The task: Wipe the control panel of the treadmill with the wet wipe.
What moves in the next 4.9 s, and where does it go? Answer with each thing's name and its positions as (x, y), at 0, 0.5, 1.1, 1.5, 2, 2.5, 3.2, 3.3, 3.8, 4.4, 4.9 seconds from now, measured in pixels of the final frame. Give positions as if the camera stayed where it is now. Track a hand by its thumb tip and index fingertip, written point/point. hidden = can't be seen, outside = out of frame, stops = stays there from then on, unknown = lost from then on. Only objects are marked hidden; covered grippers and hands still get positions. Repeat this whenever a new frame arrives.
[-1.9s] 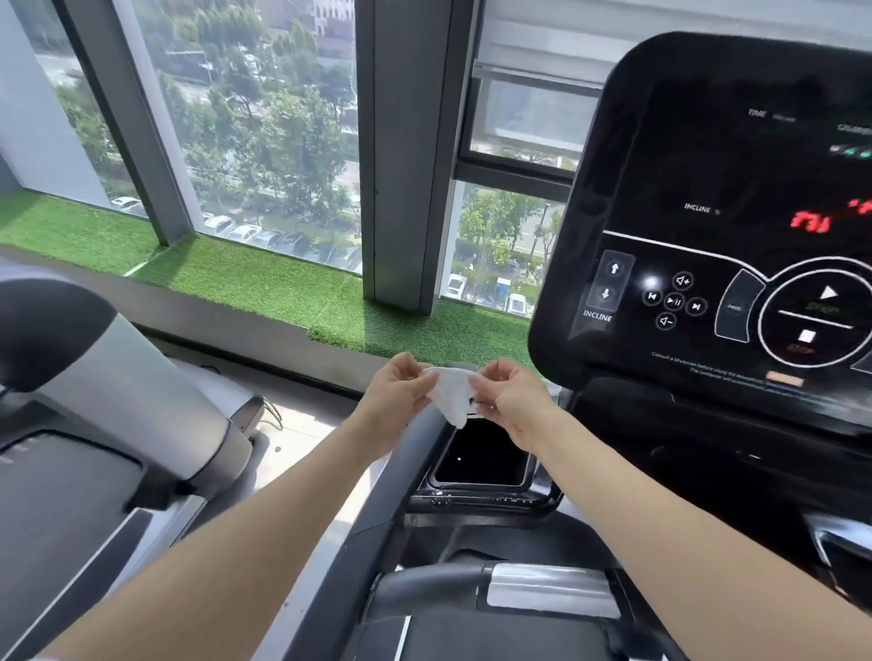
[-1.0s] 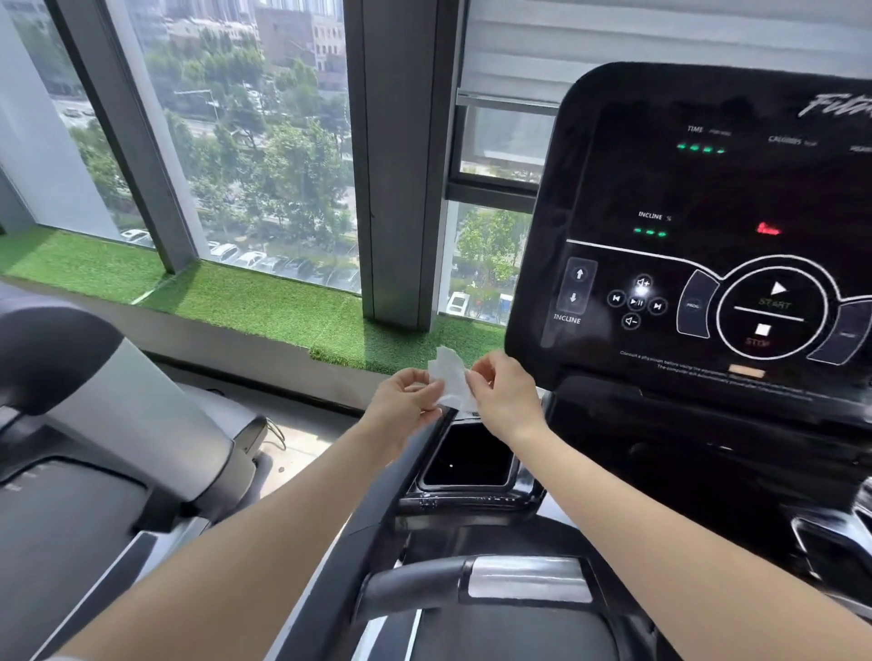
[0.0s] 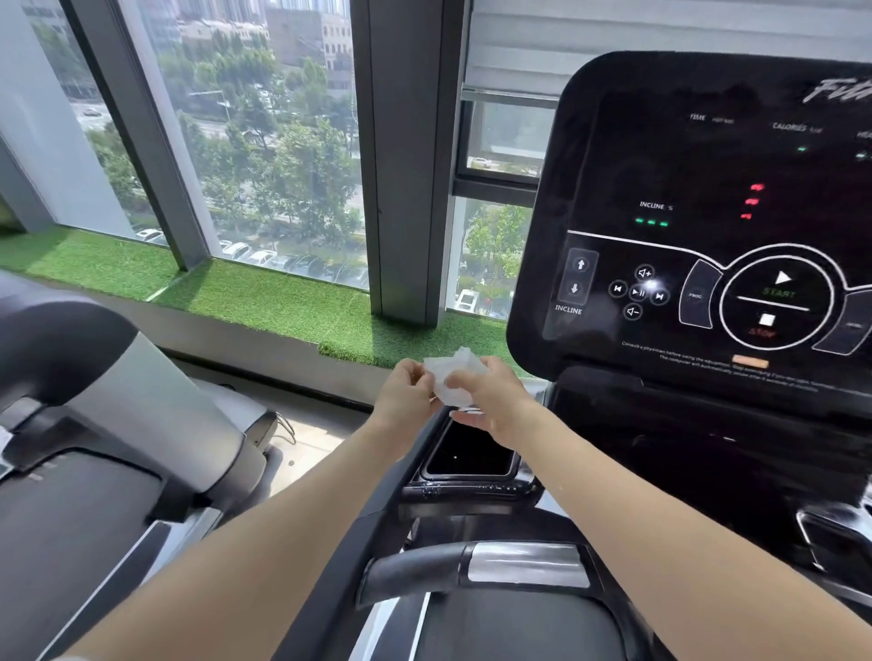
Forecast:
white wet wipe: (452, 373) (446, 370) (466, 387) (459, 405) (461, 409) (463, 413) (470, 401) (459, 408) (470, 400) (484, 392) (487, 391)
left hand: (430, 375)/(437, 377) (429, 370)/(432, 369) (456, 388)/(430, 389) (462, 398)/(468, 398) (436, 388)/(439, 387) (435, 392)/(442, 393) (435, 398)/(442, 399) (435, 400)/(442, 401) (445, 401)/(453, 402) (428, 401)/(433, 402) (450, 424)/(458, 415)
right hand: (448, 382)/(458, 368) (468, 383)/(464, 378) (467, 387)/(469, 381) (464, 402)/(458, 390) (518, 391)/(513, 394) (476, 404)/(463, 404) (485, 394)/(476, 399) (475, 398)/(462, 400) (520, 388)/(512, 393) (507, 380)/(501, 388) (519, 389)/(514, 388)

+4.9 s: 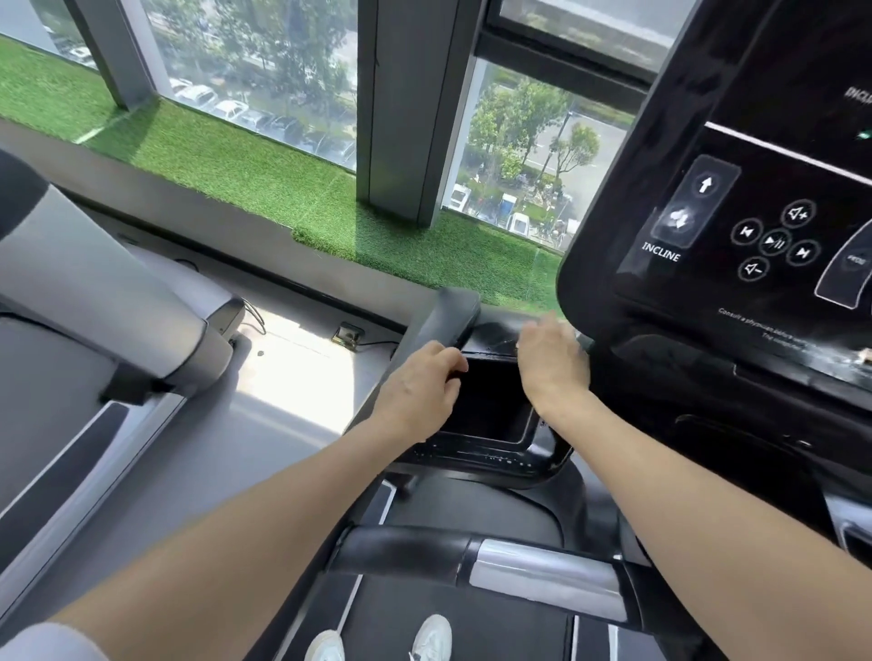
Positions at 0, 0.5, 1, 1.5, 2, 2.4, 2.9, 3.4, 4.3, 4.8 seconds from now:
white wet wipe: (503, 331) (508, 331) (513, 332) (495, 335) (477, 338) (463, 340) (473, 328) (483, 316) (514, 399) (430, 432)
left hand: (457, 372)/(467, 360) (423, 387)/(438, 375) (439, 388)/(452, 374) (445, 390)/(458, 376) (434, 387)/(448, 375) (425, 395)/(439, 381) (439, 394)/(453, 382) (433, 387)/(447, 375) (446, 415)/(463, 402) (403, 431)/(419, 418)
right hand: (545, 336)/(536, 332) (468, 347)/(464, 345) (526, 326)/(517, 327) (549, 343)/(535, 349) (537, 331)/(533, 327) (484, 339)/(472, 333) (550, 330)/(542, 327) (506, 316)/(491, 315) (526, 391)/(511, 389) (449, 423)/(411, 427)

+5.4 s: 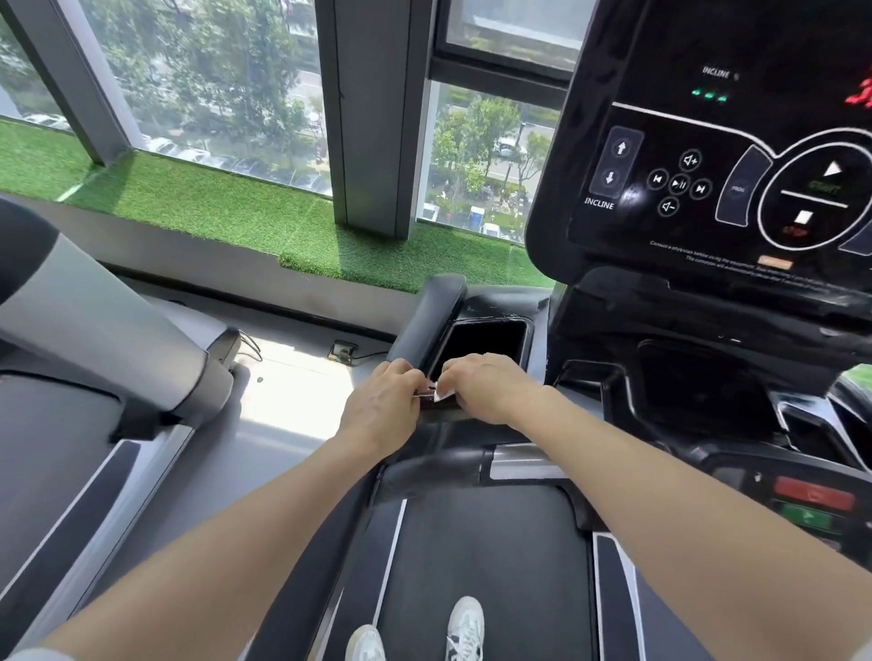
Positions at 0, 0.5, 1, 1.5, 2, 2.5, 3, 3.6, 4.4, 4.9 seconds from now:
white wet wipe: (441, 393) (533, 395) (521, 394) (525, 394) (672, 381) (764, 481) (747, 471) (747, 488) (748, 466) outside
left hand: (416, 386)/(426, 378) (477, 387)/(487, 378) (476, 399)/(483, 386) (510, 388)/(497, 368) (663, 373)/(681, 376) (705, 470)/(726, 447) (695, 484)/(716, 442) (695, 479)/(717, 433) (691, 484)/(716, 431) (765, 510)/(782, 460)
right hand: (462, 387)/(427, 389) (549, 377)/(525, 387) (515, 386)/(517, 386) (519, 391)/(524, 382) (673, 385)/(662, 368) (811, 500)/(769, 475) (766, 511)/(783, 523) (769, 526)/(790, 545) (792, 464)/(753, 454) outside

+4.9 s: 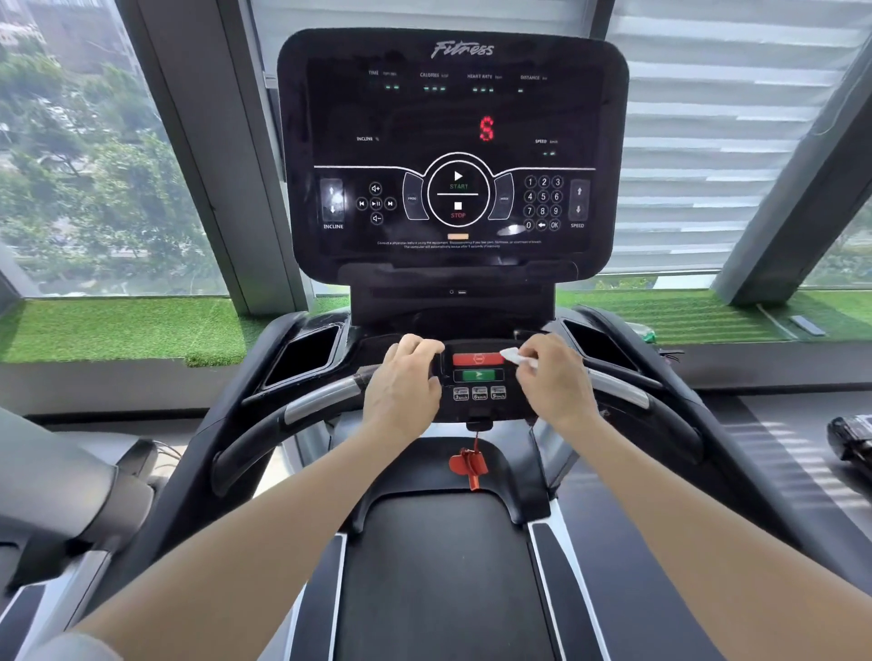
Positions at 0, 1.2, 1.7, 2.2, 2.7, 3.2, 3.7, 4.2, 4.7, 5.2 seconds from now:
white wet wipe: (516, 357) (514, 374) (516, 359) (520, 407) (520, 389) (515, 362) (437, 359) (505, 353) (414, 362) (513, 372)
left hand: (430, 372)/(437, 340) (454, 385)/(467, 357) (454, 392)/(466, 364) (507, 413)/(508, 394) (514, 377)/(515, 383) (423, 372)/(431, 360) (398, 379)/(404, 358) (397, 380)/(403, 357) (388, 392)/(398, 373) (389, 404)/(398, 382)
right hand: (529, 360)/(522, 357) (527, 363)/(524, 373) (532, 358)/(519, 355) (514, 401)/(521, 397) (536, 388)/(525, 383) (526, 365)/(520, 366) (444, 359)/(439, 363) (514, 356)/(504, 344) (427, 361)/(410, 355) (520, 368)/(514, 363)

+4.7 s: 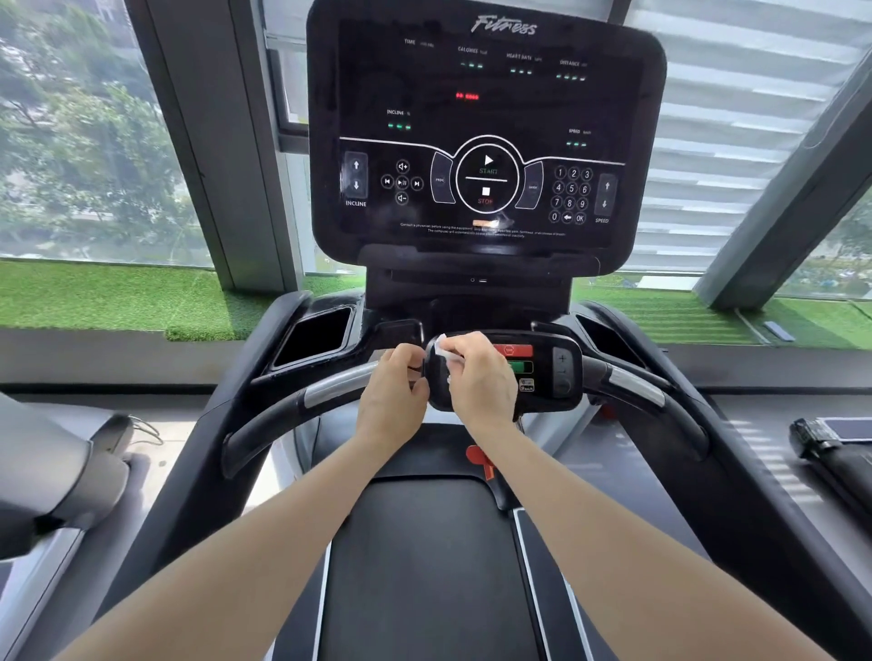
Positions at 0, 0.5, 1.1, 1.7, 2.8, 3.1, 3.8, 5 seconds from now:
white wet wipe: (446, 350) (543, 365) (437, 373) (433, 373) (477, 382) (472, 354) (574, 368) (526, 395)
left hand: (416, 379)/(427, 360) (417, 392)/(426, 369) (415, 395)/(425, 374) (416, 395)/(425, 376) (409, 396)/(422, 377) (432, 382)/(446, 357) (489, 384)/(500, 360) (436, 406)/(446, 377)
right hand: (460, 350)/(442, 342) (552, 362)/(544, 356) (447, 380)/(435, 366) (441, 372)/(429, 368) (491, 380)/(475, 379) (480, 328)/(469, 324) (591, 346)/(594, 371) (540, 399)/(526, 390)

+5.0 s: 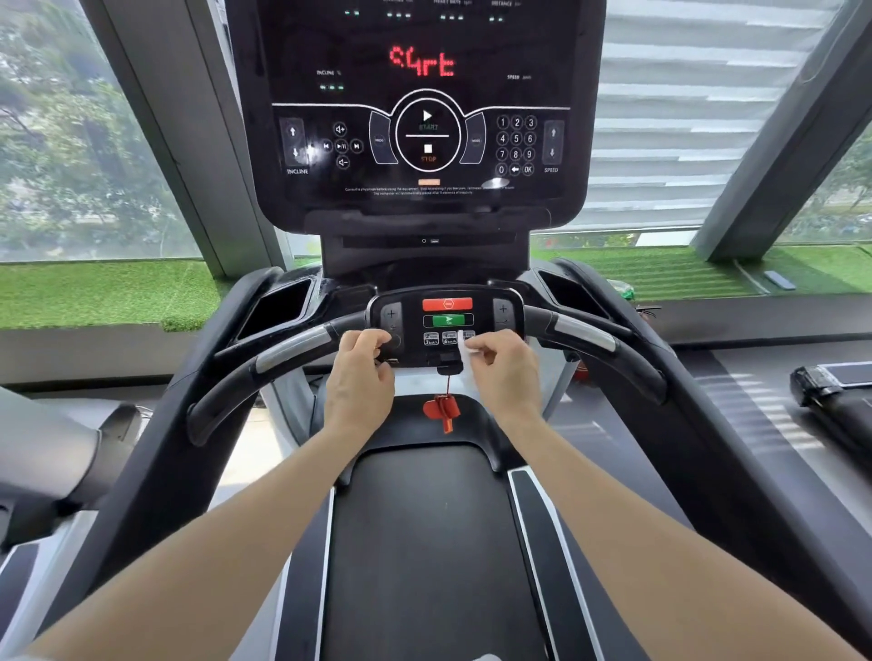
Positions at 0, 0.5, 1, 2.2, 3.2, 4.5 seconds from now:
white wet wipe: (465, 346) (394, 365) (442, 346) (512, 389) (546, 339) (518, 362)
left hand: (377, 362)/(387, 334) (353, 380)/(366, 348) (366, 365)/(381, 339) (476, 370)/(486, 348) (548, 341)/(550, 335) (459, 354)/(473, 338)
right hand: (478, 349)/(465, 341) (402, 353)/(397, 366) (451, 324)/(448, 335) (519, 370)/(520, 374) (534, 340)/(551, 347) (524, 362)/(511, 355)

